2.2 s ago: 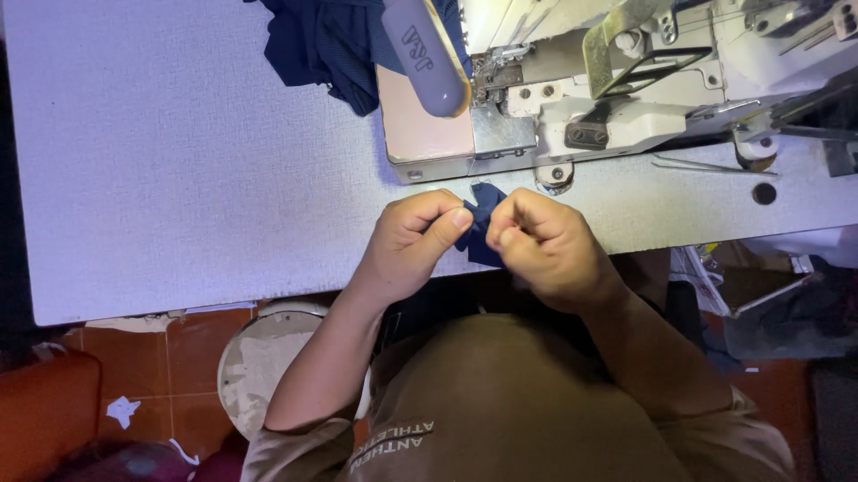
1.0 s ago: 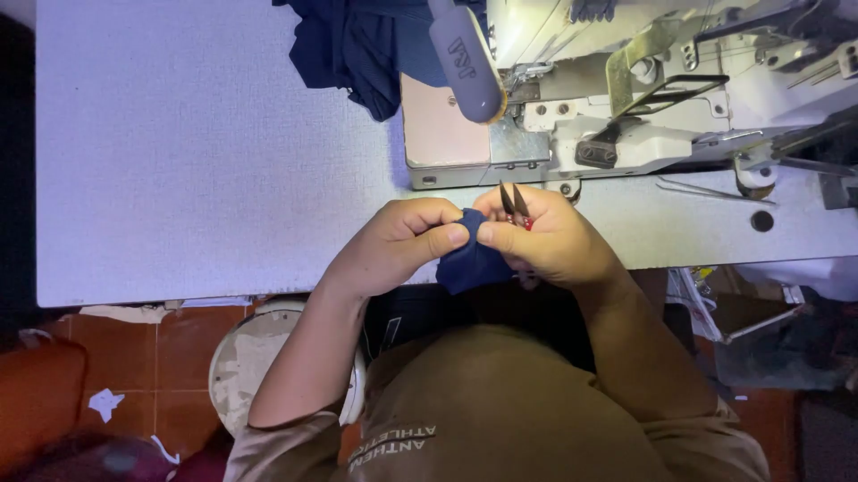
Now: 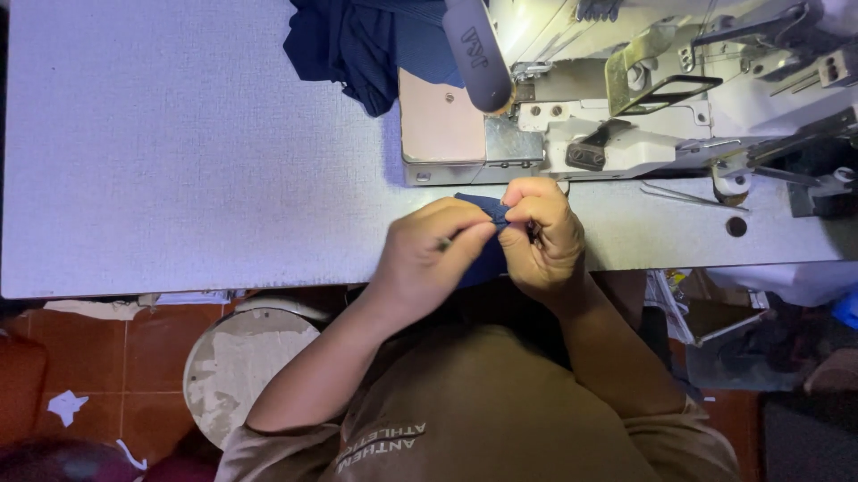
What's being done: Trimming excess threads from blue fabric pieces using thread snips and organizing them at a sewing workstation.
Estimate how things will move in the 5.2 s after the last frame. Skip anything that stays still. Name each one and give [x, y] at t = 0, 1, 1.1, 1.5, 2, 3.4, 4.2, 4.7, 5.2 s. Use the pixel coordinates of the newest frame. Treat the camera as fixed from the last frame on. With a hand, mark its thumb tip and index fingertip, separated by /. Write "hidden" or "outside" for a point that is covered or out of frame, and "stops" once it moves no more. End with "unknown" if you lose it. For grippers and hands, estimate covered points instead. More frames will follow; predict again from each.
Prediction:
navy ribbed fabric piece: [483, 238] [485, 274] [471, 304] [501, 216] [524, 229] [526, 224] [513, 226] [511, 221] [511, 216]
red thread snips: [534, 232] hidden hidden hidden [648, 253] [693, 230] stops
left hand: [482, 220]/[487, 228] [475, 254]/[480, 259] [455, 276]/[463, 275] [392, 202]/[395, 191] [431, 260]/[427, 255] [465, 242]/[465, 229] [424, 273]/[419, 263] [416, 256]/[405, 260] [413, 252]/[404, 260]
right hand: [502, 208]/[512, 215] [506, 318]/[489, 281] [513, 357]/[499, 347] [625, 262]/[613, 253] [627, 256]/[643, 228] [592, 244]/[589, 232] [517, 271]/[517, 265] [519, 251]/[524, 256] [519, 243]/[521, 247]

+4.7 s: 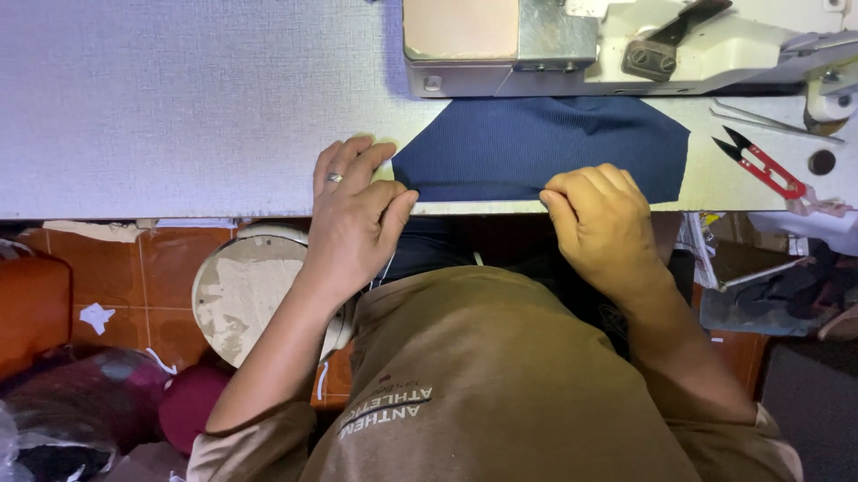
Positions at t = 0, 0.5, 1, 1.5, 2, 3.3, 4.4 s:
navy ribbed fabric piece: [539, 150] [539, 143] [546, 145] [457, 191] [506, 163] [536, 154] [521, 107]
left hand: [418, 191]/[406, 195] [415, 186]/[404, 195] [426, 210]/[425, 195] [387, 103]/[378, 133] outside/[533, 7] [621, 72]/outside outside
right hand: [544, 189]/[549, 194] [546, 178]/[547, 184] [535, 200]/[533, 184] [494, 232]/[491, 237] [523, 194]/[516, 199] [546, 166]/[544, 172] [539, 164]/[535, 180]

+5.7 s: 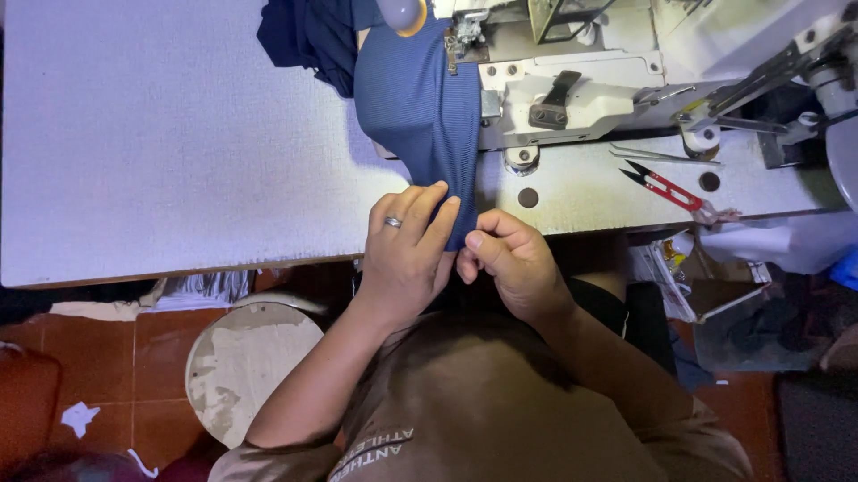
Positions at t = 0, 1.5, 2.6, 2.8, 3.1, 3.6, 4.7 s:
navy ribbed fabric piece: [429, 120] [415, 75] [445, 131] [435, 113] [455, 100] [455, 86] [416, 8]
red thread snips: [665, 189] [665, 189] [665, 189] [665, 189] [665, 189] [665, 189] [644, 171]
left hand: [456, 227]/[456, 200] [386, 87]/[388, 104] [420, 79]/[417, 56] [406, 36]/outside [443, 49]/[413, 68] [433, 69]/[433, 57] unknown
right hand: [468, 234]/[460, 238] [493, 85]/[489, 61] [474, 193]/[447, 182] [469, 138]/[444, 133] [473, 111]/[452, 105] [468, 101]/[461, 94] [629, 175]/[639, 160]

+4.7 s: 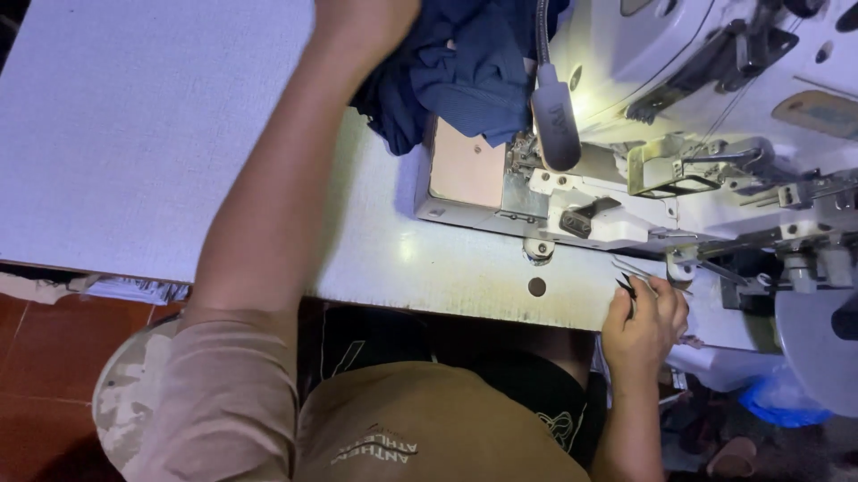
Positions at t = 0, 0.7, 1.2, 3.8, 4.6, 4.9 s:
navy ribbed fabric piece: [472, 94] [446, 125] [451, 202] hidden [455, 249] [429, 250]
red thread snips: [630, 288] [648, 291] [637, 303] [668, 309] [592, 281] [505, 210]
right hand: [621, 290]/[632, 280] [637, 291]/[644, 279] [633, 305]/[635, 294] unknown

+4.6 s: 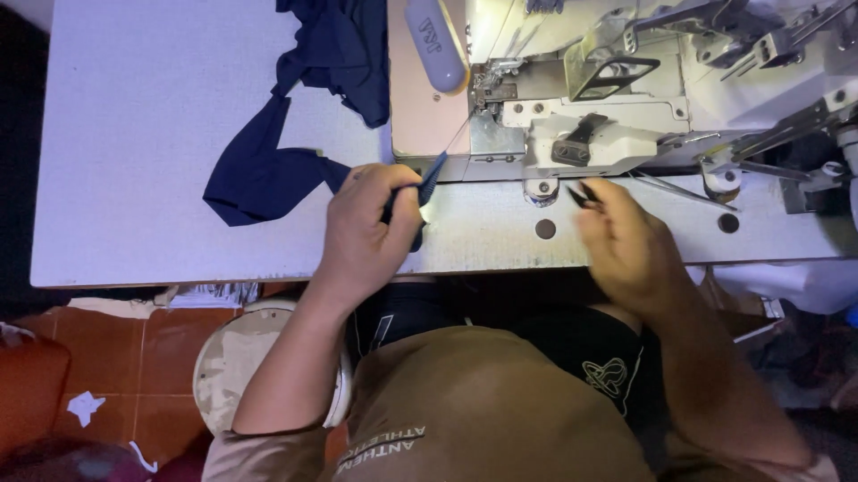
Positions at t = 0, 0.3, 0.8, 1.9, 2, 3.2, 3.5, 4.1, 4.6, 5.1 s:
navy ribbed fabric piece: [418, 194] [390, 201] [378, 260] [330, 305] [336, 275] [349, 227] [356, 227] [355, 225] [351, 236] [341, 252]
red thread snips: [587, 201] [473, 144] [557, 219] [598, 209] stops
left hand: [408, 188]/[418, 185] [422, 206]/[431, 202] [449, 304]/[462, 293] [296, 250]/[299, 256] [320, 243]/[309, 232] [341, 228]/[339, 220] [349, 229]/[346, 221] [348, 227]/[343, 220] [343, 238]/[338, 227] [335, 255]/[328, 232]
right hand: [585, 215]/[584, 188] [474, 158]/[490, 153] [553, 231]/[549, 202] [488, 277]/[479, 272] [555, 245]/[545, 243] [610, 225]/[603, 217] [608, 225]/[604, 219] [605, 218]/[600, 212] [611, 221]/[603, 216] [501, 300]/[514, 303]

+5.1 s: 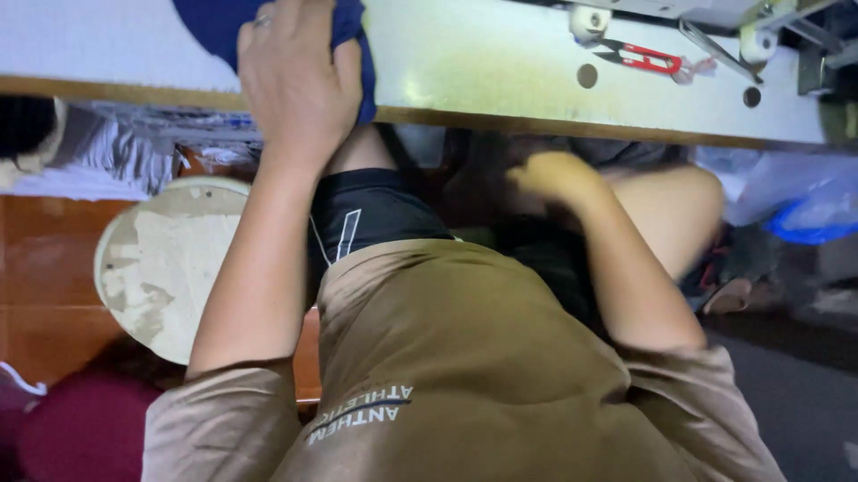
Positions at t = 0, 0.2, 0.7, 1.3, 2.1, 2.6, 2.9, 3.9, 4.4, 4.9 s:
navy ribbed fabric piece: [351, 47] [341, 50] [329, 71] [573, 99] outside [571, 71] [572, 72] [586, 76] [597, 73] [572, 79]
white fabric strip: hidden hidden hidden [628, 31] outside [566, 112] [558, 113] [564, 116] [563, 109] [562, 105]
left hand: [343, 49]/[333, 9] [324, 49]/[319, 17] [319, 25]/[341, 34] [630, 37]/[614, 68] outside [545, 82]/[548, 71] [545, 78]/[549, 68] [563, 75]/[565, 73] [573, 58]/[568, 56] [532, 70]/[523, 78]
right hand: [508, 173]/[517, 181] [513, 133]/[517, 136] [473, 159]/[478, 161] [596, 55]/[583, 27] [556, 2]/outside [575, 132]/[572, 108] [572, 112]/[557, 110] [580, 105]/[570, 92] [581, 89]/[574, 91] [581, 87]/[571, 84]

